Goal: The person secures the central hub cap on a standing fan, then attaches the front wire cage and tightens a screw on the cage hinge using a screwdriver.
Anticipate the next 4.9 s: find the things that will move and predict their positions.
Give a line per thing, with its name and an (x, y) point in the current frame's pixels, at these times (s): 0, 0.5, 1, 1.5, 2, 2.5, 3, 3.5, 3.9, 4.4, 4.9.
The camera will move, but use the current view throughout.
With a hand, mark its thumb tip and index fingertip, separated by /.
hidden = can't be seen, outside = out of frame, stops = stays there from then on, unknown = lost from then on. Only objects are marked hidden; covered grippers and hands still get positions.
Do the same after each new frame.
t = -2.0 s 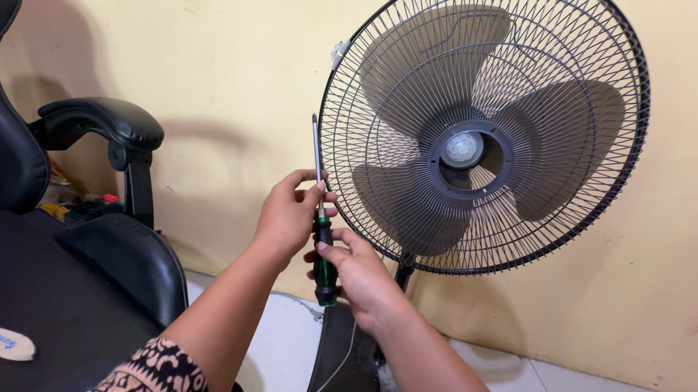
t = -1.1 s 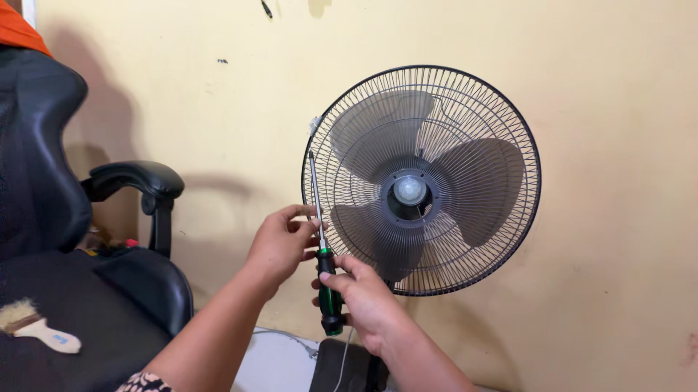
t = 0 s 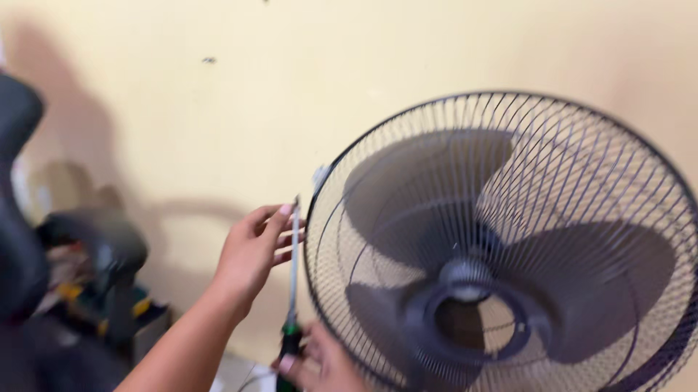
green and black screwdriver: (292, 314) (294, 309) (296, 305) (285, 289) (278, 260) (273, 245) (239, 234) (225, 249) (234, 242) (231, 213) (217, 228)
left hand: (283, 209)/(293, 211) (289, 209)/(296, 207) (300, 179)/(311, 182) (291, 180)/(302, 183) (291, 167)/(299, 174) (296, 178)/(297, 178) (270, 171)/(280, 166) (274, 181)/(280, 179) (270, 180)/(278, 181) (235, 210)/(238, 219) (212, 229)/(220, 239)

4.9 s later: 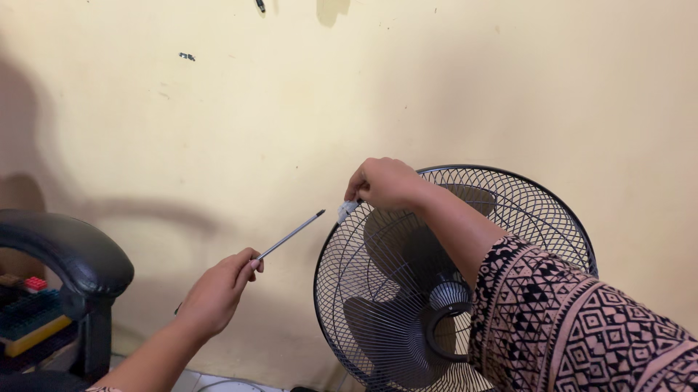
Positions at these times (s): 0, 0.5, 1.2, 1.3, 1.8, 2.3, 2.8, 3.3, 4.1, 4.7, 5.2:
green and black screwdriver: (254, 262) (267, 265) (269, 264) (270, 264) (287, 267) (290, 265) (285, 256) (295, 267) (301, 274) stops
left hand: (250, 264)/(254, 273) (264, 266)/(267, 276) (270, 263)/(270, 274) (270, 264)/(270, 274) (286, 266)/(288, 275) (293, 263)/(293, 269) (288, 252)/(288, 268) (297, 266)/(298, 274) (309, 268)/(308, 272) stops
right hand: (363, 194)/(350, 199) (358, 196)/(352, 198) (357, 198)/(349, 203) (357, 198)/(349, 203) (355, 202)/(351, 204) (356, 199)/(353, 202) (354, 201)/(352, 204) (355, 203)/(353, 206) (355, 201)/(353, 205) (323, 276)/(325, 279) (290, 292)/(296, 288)

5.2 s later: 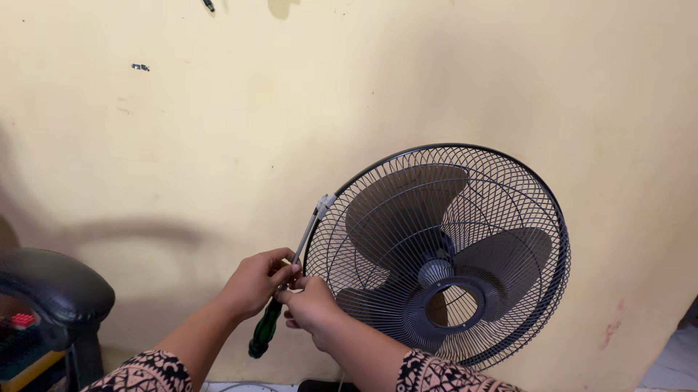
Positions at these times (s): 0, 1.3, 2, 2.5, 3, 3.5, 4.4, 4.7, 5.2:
left hand: (295, 267)/(294, 272) (290, 260)/(296, 262) (293, 258)/(299, 257) (292, 258)/(296, 258) (289, 256)/(288, 252) (288, 252)/(290, 249) (286, 251)/(294, 249) (290, 250)/(296, 247) (292, 250)/(297, 248)
right hand: (278, 295)/(285, 290) (267, 292)/(271, 290) (270, 291)/(268, 290) (268, 296)/(269, 296) (262, 299)/(273, 296) (261, 299)/(264, 297) (266, 290)/(270, 284) (265, 300)/(273, 293) (267, 299)/(273, 294)

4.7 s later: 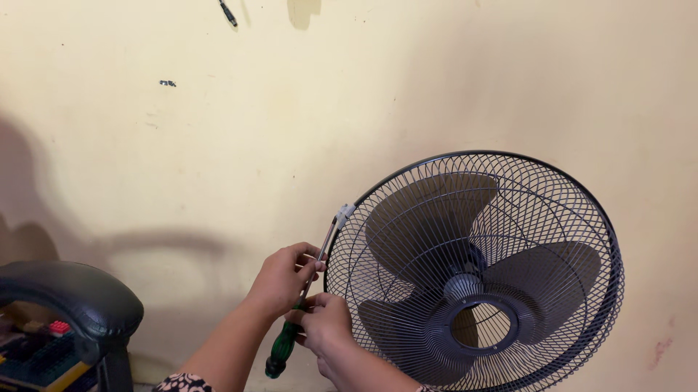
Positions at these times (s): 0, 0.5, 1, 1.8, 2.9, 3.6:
left hand: (315, 264)/(321, 260) (317, 264)/(322, 262) (320, 264)/(324, 264) (322, 264)/(329, 266) (322, 262)/(329, 262) (327, 273)/(332, 260)
right hand: (290, 315)/(297, 307) (292, 314)/(297, 309) (295, 321)/(301, 313) (298, 326)/(303, 319) (296, 322)/(307, 318) (303, 313)/(305, 315)

